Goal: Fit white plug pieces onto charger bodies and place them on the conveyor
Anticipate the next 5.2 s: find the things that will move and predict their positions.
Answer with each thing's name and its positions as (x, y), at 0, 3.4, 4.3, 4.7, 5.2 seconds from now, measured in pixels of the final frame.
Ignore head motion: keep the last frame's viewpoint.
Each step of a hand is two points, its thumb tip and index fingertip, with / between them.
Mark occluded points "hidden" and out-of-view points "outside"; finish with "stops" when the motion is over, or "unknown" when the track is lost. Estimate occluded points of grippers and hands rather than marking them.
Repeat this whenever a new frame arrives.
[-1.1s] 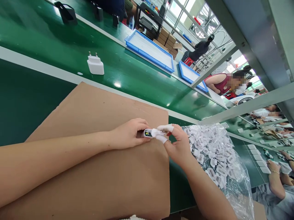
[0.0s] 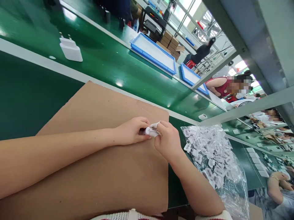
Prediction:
white charger body: (145, 131) (216, 94) stops
white two-pin plug piece: (150, 131) hidden hidden (72, 34) (72, 34)
white charger body: hidden (174, 102) (154, 123) (160, 132) (156, 132)
white two-pin plug piece: hidden (160, 135) (170, 132) (176, 131) (161, 131)
left hand: (153, 136)/(151, 136) (168, 102)/(164, 95) (159, 129)/(156, 122) (162, 138)/(159, 132) (162, 136)/(158, 134)

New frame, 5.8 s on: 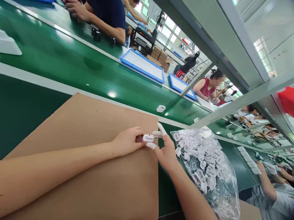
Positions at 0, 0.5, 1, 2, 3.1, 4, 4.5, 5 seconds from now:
white charger body: (145, 139) (139, 99) (95, 80) (95, 80) (95, 80) (95, 80) (95, 80) hidden
white two-pin plug piece: (149, 137) (142, 96) (94, 73) (94, 73) (94, 73) (94, 73) (94, 73) hidden
white charger body: (161, 109) (161, 109) (152, 104) (140, 136) (136, 97) (127, 94) stops
white two-pin plug piece: hidden hidden (170, 149) (143, 133) (137, 93) (130, 90) stops
white charger body: (197, 120) (197, 120) (197, 120) (197, 120) (197, 120) (170, 110) (150, 148) (146, 153)
white two-pin plug piece: hidden hidden hidden hidden (189, 163) (169, 143) (160, 144) (159, 141)
left hand: (150, 142)/(144, 141) (138, 99)/(133, 98) (151, 106)/(149, 100) (148, 141)/(144, 141) (139, 98)/(131, 86) (164, 112)/(163, 110) (145, 151)/(149, 146) (141, 151)/(150, 151)
right hand: (154, 142)/(154, 131) (182, 158)/(181, 154) (166, 154)/(162, 145) (153, 140)/(147, 140) (191, 168)/(188, 164) (167, 141)/(164, 142) (161, 144)/(161, 142) (163, 143)/(160, 138)

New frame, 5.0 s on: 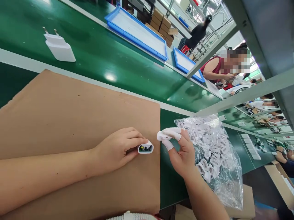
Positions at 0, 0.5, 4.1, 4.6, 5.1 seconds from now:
white charger body: (145, 149) (141, 141) hidden hidden hidden
white two-pin plug piece: (161, 136) (135, 138) hidden hidden hidden
clear bag of white plug pieces: (210, 153) (210, 153) (203, 145) (209, 150) (209, 150)
right hand: (166, 138)/(163, 132) (155, 143)/(153, 137) (279, 163)/(280, 164) (215, 151)/(212, 147) (200, 136)/(196, 132)

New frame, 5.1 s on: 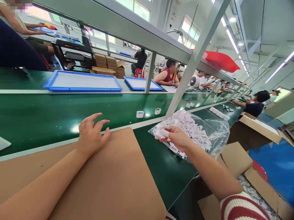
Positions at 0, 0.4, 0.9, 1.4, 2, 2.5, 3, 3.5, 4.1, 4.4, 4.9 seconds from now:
white charger body: (140, 114) (140, 114) (140, 114) (128, 145) (106, 166) (101, 173) (115, 164) (78, 126) hidden hidden hidden
white two-pin plug piece: (159, 134) (139, 143) (136, 161) (141, 140) (120, 161) (122, 160) (126, 157) (75, 119) (46, 124) stops
white charger body: (158, 111) (158, 111) (158, 111) (158, 111) (158, 111) (158, 111) (158, 111) (158, 111) (99, 129) (101, 153) (102, 153)
white two-pin plug piece: hidden hidden hidden hidden hidden hidden hidden hidden (159, 152) (127, 158) (123, 165)
left hand: (109, 126)/(108, 123) (109, 128)/(110, 125) (129, 121)/(124, 112) (132, 147)/(130, 144) (129, 161)/(129, 163) (130, 162)/(129, 163) (132, 160)/(130, 160) (87, 124)/(76, 123) (107, 124)/(104, 121) (113, 147)/(111, 143) (112, 153)/(112, 149)
right hand: (160, 133)/(159, 131) (140, 140)/(144, 139) (136, 168)/(133, 164) (141, 141)/(140, 138) (130, 157)/(122, 158) (139, 155)/(133, 160) (134, 156)/(129, 154) (182, 150)/(179, 149) (159, 149)/(161, 150) (128, 162)/(125, 158) (124, 163)/(124, 158)

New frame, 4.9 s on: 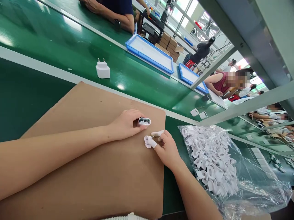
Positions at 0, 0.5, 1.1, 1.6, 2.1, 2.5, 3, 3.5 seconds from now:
white charger body: (144, 122) (144, 123) (149, 128) (151, 133) (151, 131) (152, 131) (153, 135) (151, 135)
white two-pin plug piece: (148, 142) (131, 168) (125, 164) (146, 155) (147, 132) (154, 133) (155, 134) (146, 134)
left hand: (147, 126)/(147, 122) (146, 128)/(147, 124) (146, 132)/(147, 128) (147, 139)/(146, 134) (147, 139)/(144, 135) (148, 144)/(147, 124) (146, 144)/(152, 134) (148, 142)/(144, 141)
right hand: (150, 141)/(151, 136) (138, 164)/(134, 157) (129, 171)/(117, 161) (149, 158)/(141, 153) (152, 134)/(147, 125) (154, 131)/(155, 124) (156, 135)/(158, 128) (152, 135)/(144, 129)

